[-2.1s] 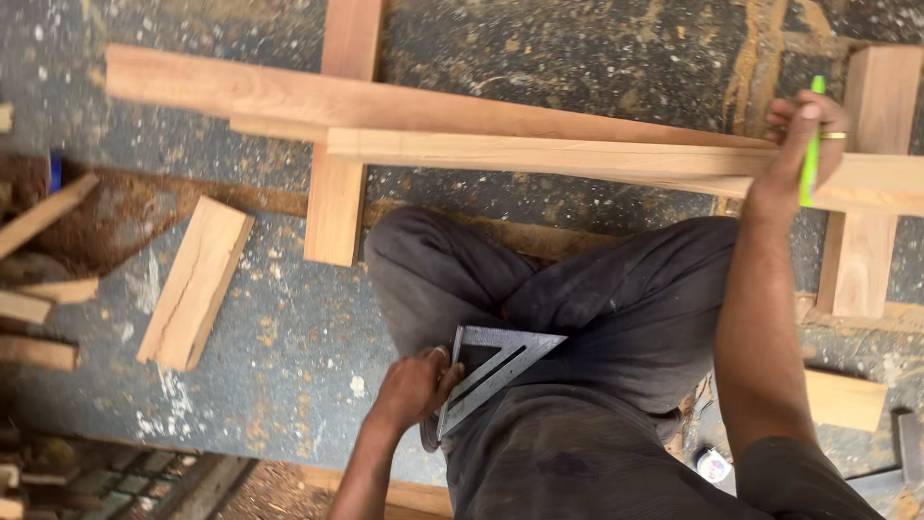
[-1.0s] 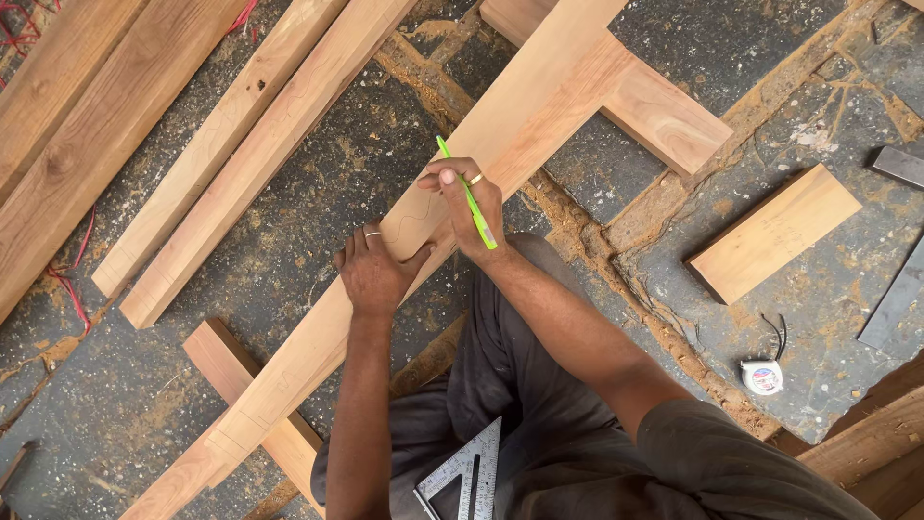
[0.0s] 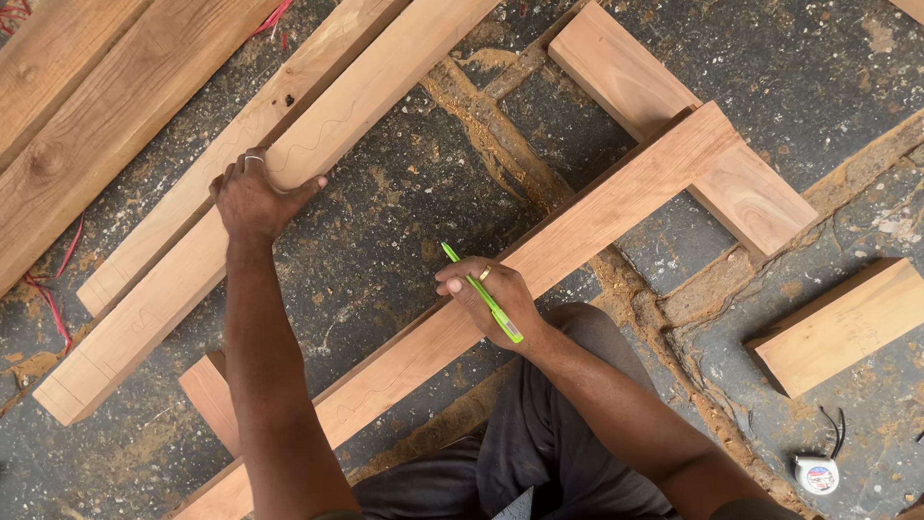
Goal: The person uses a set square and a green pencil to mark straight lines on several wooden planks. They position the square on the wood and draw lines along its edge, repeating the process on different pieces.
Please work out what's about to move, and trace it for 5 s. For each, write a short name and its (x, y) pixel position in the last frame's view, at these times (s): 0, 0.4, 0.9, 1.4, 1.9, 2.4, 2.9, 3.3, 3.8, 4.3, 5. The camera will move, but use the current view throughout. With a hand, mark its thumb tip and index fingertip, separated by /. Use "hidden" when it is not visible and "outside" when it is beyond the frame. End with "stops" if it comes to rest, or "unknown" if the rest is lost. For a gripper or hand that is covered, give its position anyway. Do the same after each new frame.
green pen: (482, 292) (471, 306) (493, 405) (569, 320) (660, 179) (612, 268) (400, 390) (351, 396) (501, 270) (450, 413) (466, 414)
metal triangular set square: (517, 510) (517, 510) (517, 510) (517, 510) (517, 510) (517, 510) (517, 510) outside (502, 496) (493, 376) (449, 359)
pale tapered wooden plank: (289, 170) outside stops
reddish tapered wooden plank: (426, 347) (426, 347) (392, 395) (389, 379) (393, 365) (387, 361) (403, 378) (411, 330) (472, 251) (457, 302) (465, 276)
left hand: (325, 189)/(262, 163) (390, 285)/(353, 245) (432, 372)/(386, 328) (428, 370)/(390, 324) (430, 370)/(391, 324) (428, 369)/(385, 324) outside outside outside (473, 492)/(486, 476) outside
right hand: (451, 284)/(443, 280) (444, 296)/(432, 292) (460, 420)/(451, 411) (538, 321)/(532, 312) (631, 197)/(624, 193) (580, 266)/(573, 263) (386, 416)/(386, 395) (367, 420)/(344, 404) (510, 306)/(496, 274) (456, 443)/(424, 404) (429, 436)/(423, 417)

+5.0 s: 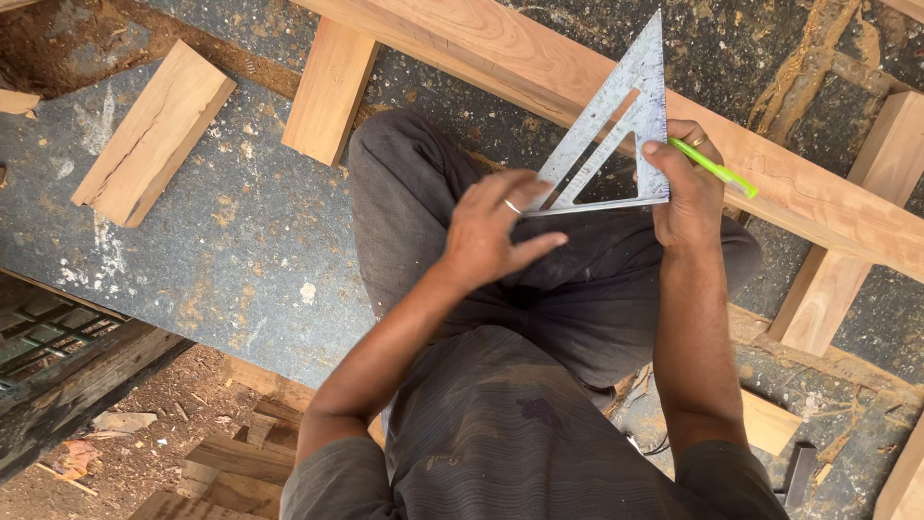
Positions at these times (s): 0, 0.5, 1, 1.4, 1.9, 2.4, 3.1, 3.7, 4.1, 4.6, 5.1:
green pen: (712, 166) (700, 82) (650, 91) (635, 92) (641, 99) (640, 99) (565, 13) (536, 9) (536, 7) outside (630, 5)
metal triangular set square: (618, 144) (592, 89) (594, 60) (581, 54) (579, 55) (580, 57) (577, 49) (577, 61) (577, 63) (575, 61) (578, 54)
left hand: (549, 224)/(534, 178) (575, 129)/(572, 121) (573, 102)/(576, 129) (552, 88)/(561, 113) (547, 83)/(553, 111) stops
right hand: (651, 147)/(655, 133) (669, 60)/(678, 59) (606, 108)/(631, 69) (590, 123)/(615, 76) (597, 126)/(620, 95) (594, 127)/(617, 95) (536, 34)/(532, 39) (512, 25)/(518, 32) (511, 24)/(517, 26) (515, 25)/(520, 30) outside

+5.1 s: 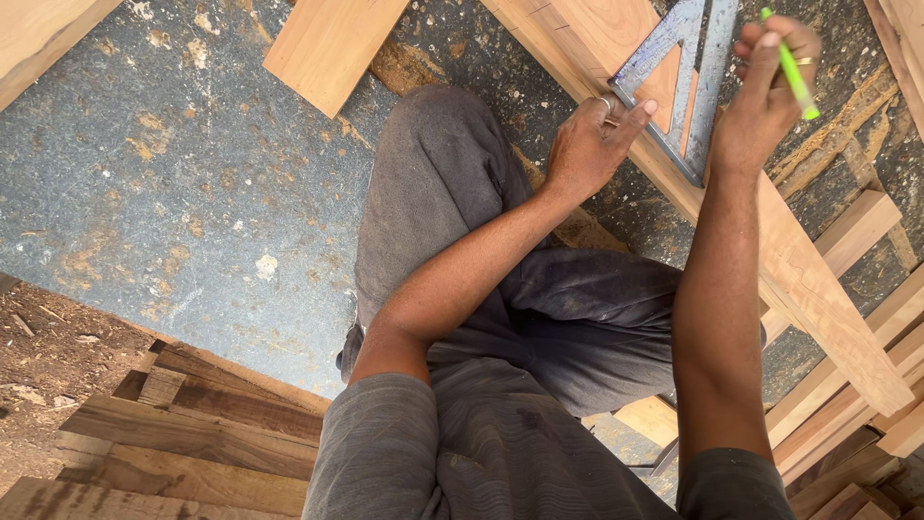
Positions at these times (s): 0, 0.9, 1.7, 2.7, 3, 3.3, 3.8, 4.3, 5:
green pen: (788, 64) (736, 75) (694, 25) (673, 22) outside (717, 20) (733, 88) (719, 66) (748, 44)
metal triangular set square: (684, 79) (672, 73) (665, 75) (665, 84) (671, 79) (670, 79) (665, 59) (647, 46) (644, 49)
left hand: (651, 112)/(624, 134) (645, 101)/(626, 129) (646, 101)/(624, 124) (647, 103)/(624, 128) (648, 102)/(624, 128) (645, 102)/(623, 127) (633, 87)/(612, 118) (617, 69)/(606, 96) (616, 68)/(608, 89)
right hand: (762, 37)/(760, 24) (707, 57)/(717, 53) (665, 30)/(650, 42) (667, 23)/(664, 35) outside (684, 17)/(680, 28) (709, 48)/(700, 53) (694, 29)/(688, 23) (733, 18)/outside

